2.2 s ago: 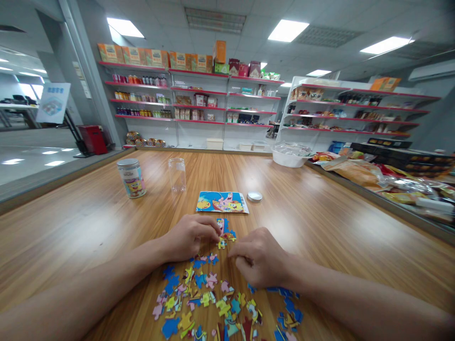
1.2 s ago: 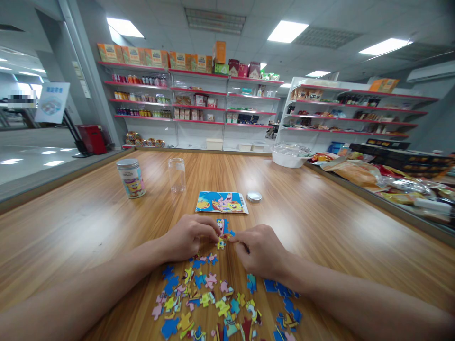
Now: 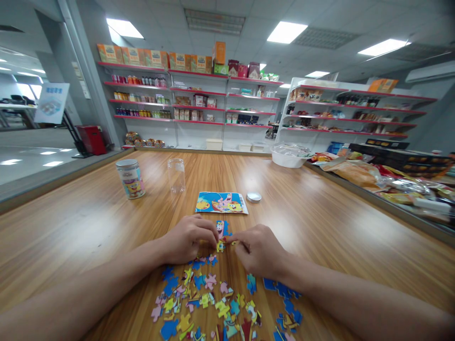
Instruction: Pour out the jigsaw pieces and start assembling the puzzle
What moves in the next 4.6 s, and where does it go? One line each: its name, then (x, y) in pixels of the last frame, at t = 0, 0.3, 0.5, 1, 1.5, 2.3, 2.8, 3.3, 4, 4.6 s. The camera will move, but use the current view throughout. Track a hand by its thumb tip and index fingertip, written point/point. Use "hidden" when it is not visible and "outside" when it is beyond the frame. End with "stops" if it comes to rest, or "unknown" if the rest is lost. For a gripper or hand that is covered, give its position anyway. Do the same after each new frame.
left hand: (198, 239)/(215, 252) (196, 240)/(215, 252) (195, 240)/(215, 251) (196, 239)/(216, 249) (196, 239)/(217, 249) (199, 236)/(218, 248) (199, 236)/(222, 239) (201, 234)/(224, 237) (202, 236)/(225, 240) (203, 236)/(226, 241)
right hand: (240, 245)/(229, 246) (240, 245)/(231, 248) (239, 244)/(228, 243) (239, 242)/(227, 238) (240, 243)/(230, 243) (239, 245)/(228, 245) (238, 252)/(224, 254) (238, 250)/(224, 251) (239, 252)/(224, 245) (239, 252)/(219, 237)

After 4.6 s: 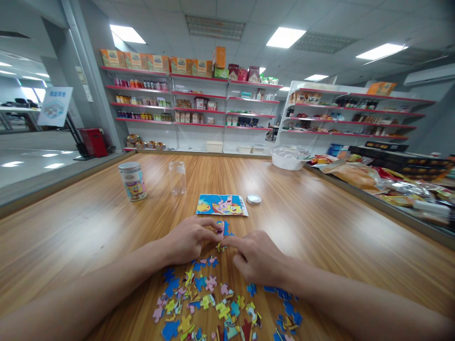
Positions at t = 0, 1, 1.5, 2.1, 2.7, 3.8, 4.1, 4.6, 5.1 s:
blue puzzle piece: hidden hidden hidden hidden hidden hidden (256, 267) (248, 271) (240, 272)
left hand: (203, 238)/(226, 243) (202, 241)/(221, 248) (205, 241)/(221, 247) (199, 240)/(223, 244) (203, 247)/(199, 260) (209, 252)/(218, 259) (209, 251)/(218, 258) (210, 244)/(218, 252) (210, 240)/(221, 248)
right hand: (239, 255)/(219, 239) (239, 253)/(224, 243) (240, 244)/(230, 238) (240, 260)/(221, 254) (239, 268)/(215, 266) (249, 286)/(223, 291) (249, 235)/(238, 233) (255, 280)/(248, 268) (239, 275)/(235, 267)

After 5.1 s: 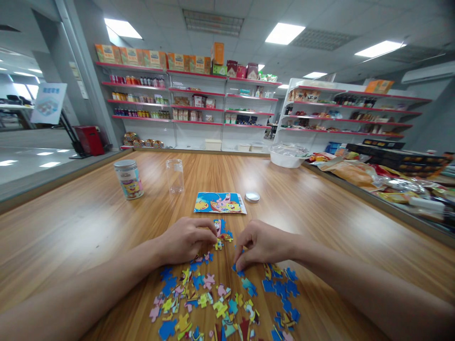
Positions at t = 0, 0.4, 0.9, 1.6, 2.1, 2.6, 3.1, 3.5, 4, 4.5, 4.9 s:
pink puzzle piece: (221, 290) (221, 290) (221, 290) (221, 290) (222, 290) (225, 281) (224, 275) (223, 269) (223, 271) (223, 281) (222, 283)
right hand: (237, 272)/(233, 264) (245, 256)/(239, 254) (244, 262)/(239, 260) (248, 262)/(244, 264) (229, 287)/(218, 294) (226, 277)/(231, 276) (227, 275)/(233, 274) (225, 268)/(233, 269) (226, 269)/(241, 274) (226, 279)/(239, 285) (227, 282)/(248, 287)

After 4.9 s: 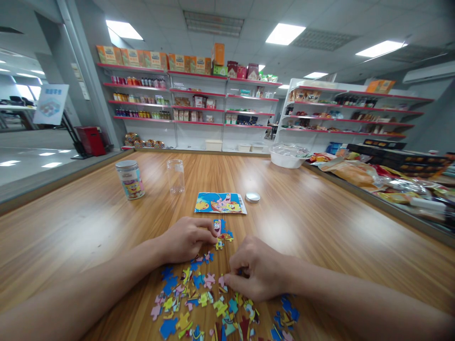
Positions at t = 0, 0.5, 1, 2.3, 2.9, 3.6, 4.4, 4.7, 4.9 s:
right hand: (227, 281)/(248, 286) (221, 295)/(209, 289) (249, 286)/(236, 291) (229, 257)/(228, 260) (230, 253)/(239, 248) (231, 253)/(231, 244) (229, 243)/(227, 245) (230, 243)/(227, 243) (229, 244)/(229, 247)

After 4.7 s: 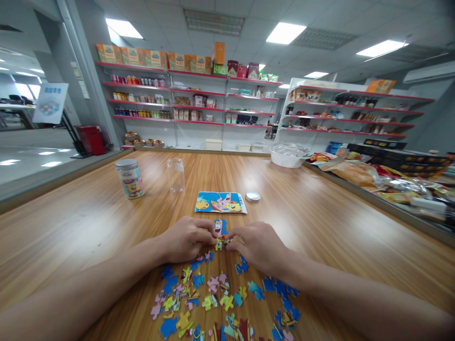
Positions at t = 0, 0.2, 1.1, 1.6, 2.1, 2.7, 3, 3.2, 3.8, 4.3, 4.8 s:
right hand: (230, 242)/(228, 242) (229, 244)/(229, 247) (231, 243)/(224, 243) (229, 243)/(221, 241) (228, 244)/(221, 244) (228, 243)/(223, 247) (228, 243)/(226, 249) (233, 241)/(227, 243) (238, 245)/(223, 238) (227, 270)/(211, 266) outside/(191, 300)

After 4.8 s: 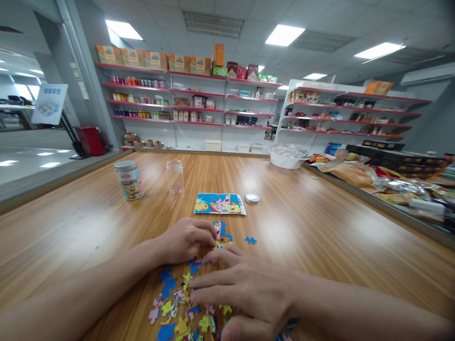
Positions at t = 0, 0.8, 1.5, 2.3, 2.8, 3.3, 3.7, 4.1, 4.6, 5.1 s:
yellow and white puzzle piece: hidden hidden (221, 249) (218, 239) (218, 239) (218, 243) stops
yellow patterned puzzle piece: hidden (206, 289) (216, 287) (217, 264) (219, 260) (223, 250) (226, 242) stops
left hand: (207, 239)/(218, 251) (201, 240)/(216, 250) (204, 251)/(213, 270) (204, 233)/(212, 243) (205, 233)/(212, 244) (205, 235)/(214, 246) (206, 237)/(214, 249) stops
right hand: outside/(190, 303) (224, 290)/(207, 291) (223, 286)/(224, 287) (220, 266)/(217, 260) (221, 263)/(220, 263) (227, 252)/(226, 248) (233, 237)/(227, 240) (236, 243)/(222, 248) (236, 245)/(223, 250) (232, 246)/(227, 241)

